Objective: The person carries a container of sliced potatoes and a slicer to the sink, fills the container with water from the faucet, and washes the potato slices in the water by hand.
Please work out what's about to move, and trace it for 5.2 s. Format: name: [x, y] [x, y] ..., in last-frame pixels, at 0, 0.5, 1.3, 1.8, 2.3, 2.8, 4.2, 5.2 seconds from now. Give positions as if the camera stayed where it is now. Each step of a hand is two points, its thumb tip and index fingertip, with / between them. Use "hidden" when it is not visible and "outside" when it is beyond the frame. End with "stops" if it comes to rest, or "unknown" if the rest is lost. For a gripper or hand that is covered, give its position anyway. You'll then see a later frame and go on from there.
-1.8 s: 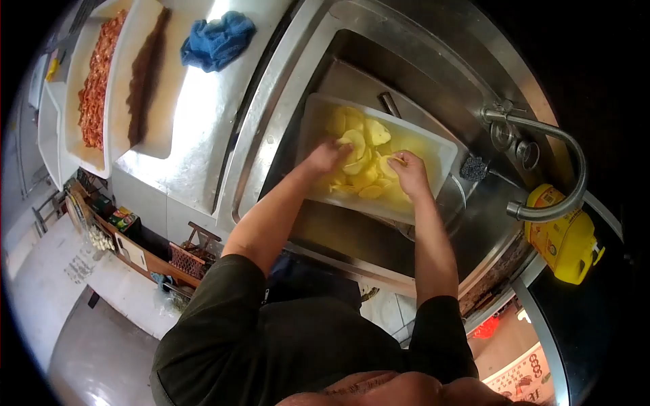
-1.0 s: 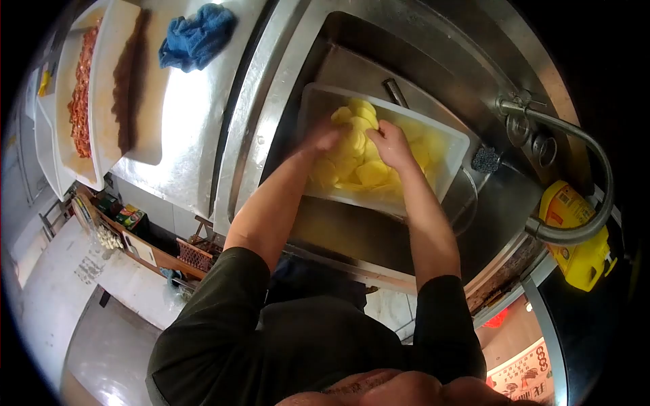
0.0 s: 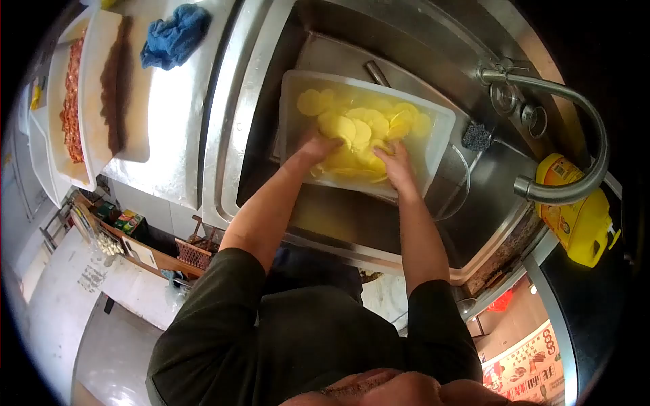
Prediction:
left hand: [344, 142]/[328, 124] [342, 141]/[335, 132] [339, 145]/[333, 133] [350, 133]/[346, 140] [358, 140]/[356, 139] [358, 140]/[359, 144] [346, 123]/[346, 124] [350, 168]/[340, 142]
right hand: [376, 148]/[387, 140] [395, 146]/[396, 138] [410, 152]/[408, 147] [387, 140]/[395, 145] [366, 138]/[365, 139] [371, 136]/[366, 138] [362, 126]/[363, 119] [360, 166]/[367, 146]

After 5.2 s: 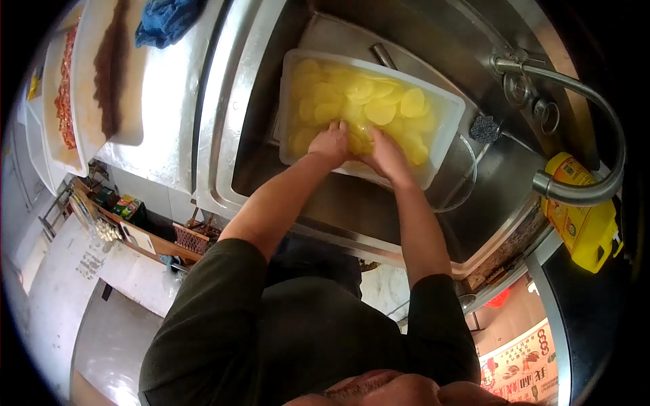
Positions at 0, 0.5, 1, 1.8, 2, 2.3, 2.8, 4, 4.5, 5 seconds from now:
yellow potato slices: [362, 117] [368, 125] [364, 128] [368, 121] [371, 123] [367, 119] [359, 117] [374, 122] [368, 107] [370, 109]
left hand: [353, 153]/[343, 126] [358, 115]/[355, 112] [361, 122]/[362, 115] [359, 115]/[362, 122] [359, 113]/[362, 123] [340, 124]/[325, 122] [338, 141]/[333, 119] [367, 141]/[359, 131] [365, 98]/[360, 95] [373, 110]/[374, 107]
right hand: [363, 152]/[371, 131] [392, 124]/[391, 116] [382, 135]/[380, 128] [383, 131]/[385, 128] [384, 127]/[385, 123] [397, 142]/[409, 134] [354, 154]/[362, 140] [417, 141]/[410, 138] [379, 102]/[389, 99] [383, 116]/[378, 116]

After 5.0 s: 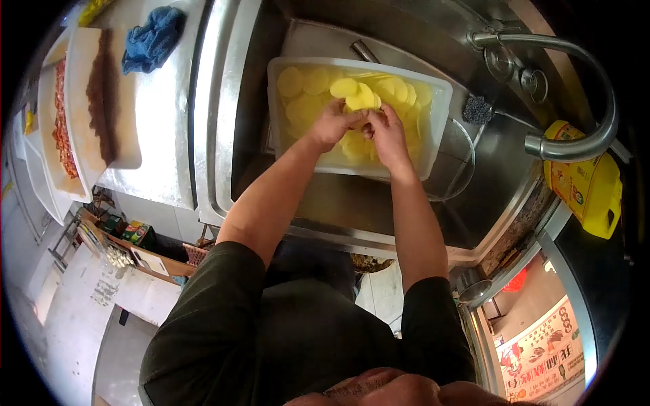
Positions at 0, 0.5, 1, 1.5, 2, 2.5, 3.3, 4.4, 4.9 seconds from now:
left hand: [360, 105]/[361, 103] [351, 105]/[352, 111] [333, 111]/[328, 109] [352, 108]/[347, 114] [346, 101]/[349, 108] [331, 106]/[313, 99] [343, 113]/[335, 105] [335, 94]/[313, 72] [371, 92]/[360, 86]
right hand: [371, 111]/[366, 111] [369, 114]/[374, 120] [348, 87]/[351, 89] [363, 111]/[360, 115] [364, 113]/[361, 115] [397, 104]/[418, 93] [386, 97]/[387, 98] [389, 132]/[399, 122] [394, 101]/[390, 96]

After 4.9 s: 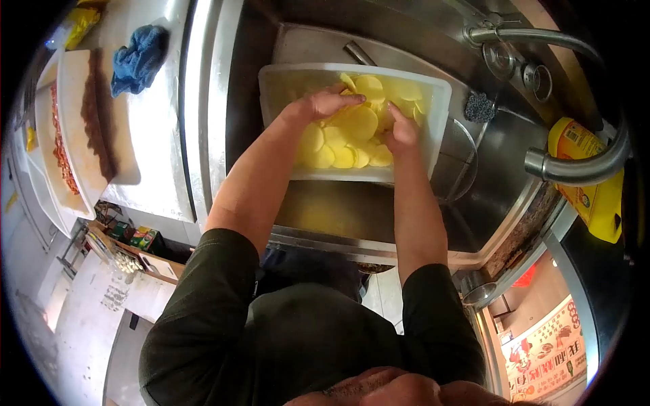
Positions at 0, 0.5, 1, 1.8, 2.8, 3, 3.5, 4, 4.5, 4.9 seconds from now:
left hand: [364, 97]/[355, 90] [342, 102]/[338, 92] [327, 99]/[323, 87] [343, 85]/[335, 83] [337, 119]/[327, 101] [323, 136]/[307, 127] [343, 160]/[334, 148] [344, 129]/[343, 127] [317, 118]/[321, 118] [319, 119]/[320, 118]
right hand: [391, 103]/[387, 98] [395, 128]/[396, 115] [390, 129]/[393, 120] [414, 123]/[407, 132] [398, 99]/[402, 103] [403, 133]/[415, 138] [368, 145]/[388, 130] [371, 129]/[367, 122] [400, 137]/[401, 128] [375, 125]/[381, 114]

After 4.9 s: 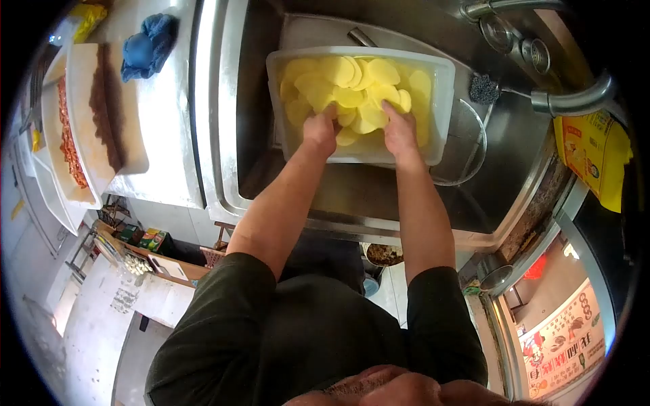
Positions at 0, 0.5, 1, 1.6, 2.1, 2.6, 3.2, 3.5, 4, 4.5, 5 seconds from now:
yellow potato slices: [354, 98] [355, 98] [357, 100] [351, 100] [351, 102] [347, 101] [346, 102] [340, 100] [352, 100] [360, 99] [367, 106]
left hand: [328, 102]/[329, 102] [340, 124]/[330, 135] [360, 134]/[351, 127] [340, 107]/[344, 106] [334, 91]/[334, 92] [347, 115]/[347, 109] [330, 103]/[318, 99] [312, 97]/[302, 90] [346, 93]/[347, 90] [368, 97]/[358, 96] [369, 101]/[366, 104]
right hand: [383, 105]/[388, 95] [413, 99]/[408, 98] [399, 97]/[415, 87] [363, 94]/[369, 88] [347, 85]/[360, 72] [347, 77]/[354, 70] [347, 89]/[350, 78] [324, 96]/[324, 85] [352, 89]/[348, 91] [389, 101]/[387, 97] [400, 109]/[403, 96]

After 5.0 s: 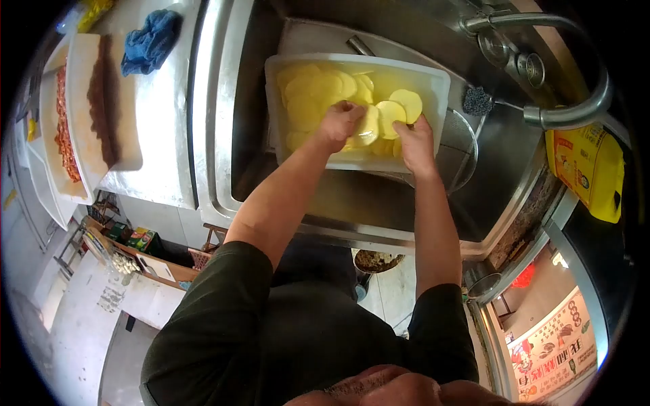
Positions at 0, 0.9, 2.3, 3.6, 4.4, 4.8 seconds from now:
white rectangular plastic container: [356, 112] [356, 112] [356, 112] [356, 112] [381, 148] [349, 176]
yellow potato slices: [362, 114] [360, 112] [365, 112] [356, 113] [376, 146] [346, 169]
left hand: [364, 109]/[361, 112] [370, 128]/[353, 98] [364, 109]/[364, 98] [284, 116]/[273, 119] [277, 146]/[267, 153] [220, 184]/[213, 190]
right hand: [395, 118]/[397, 106] [385, 139]/[402, 115] [387, 125]/[387, 121] [436, 109]/[442, 108] [482, 154]/[480, 156] [474, 166]/[471, 166]

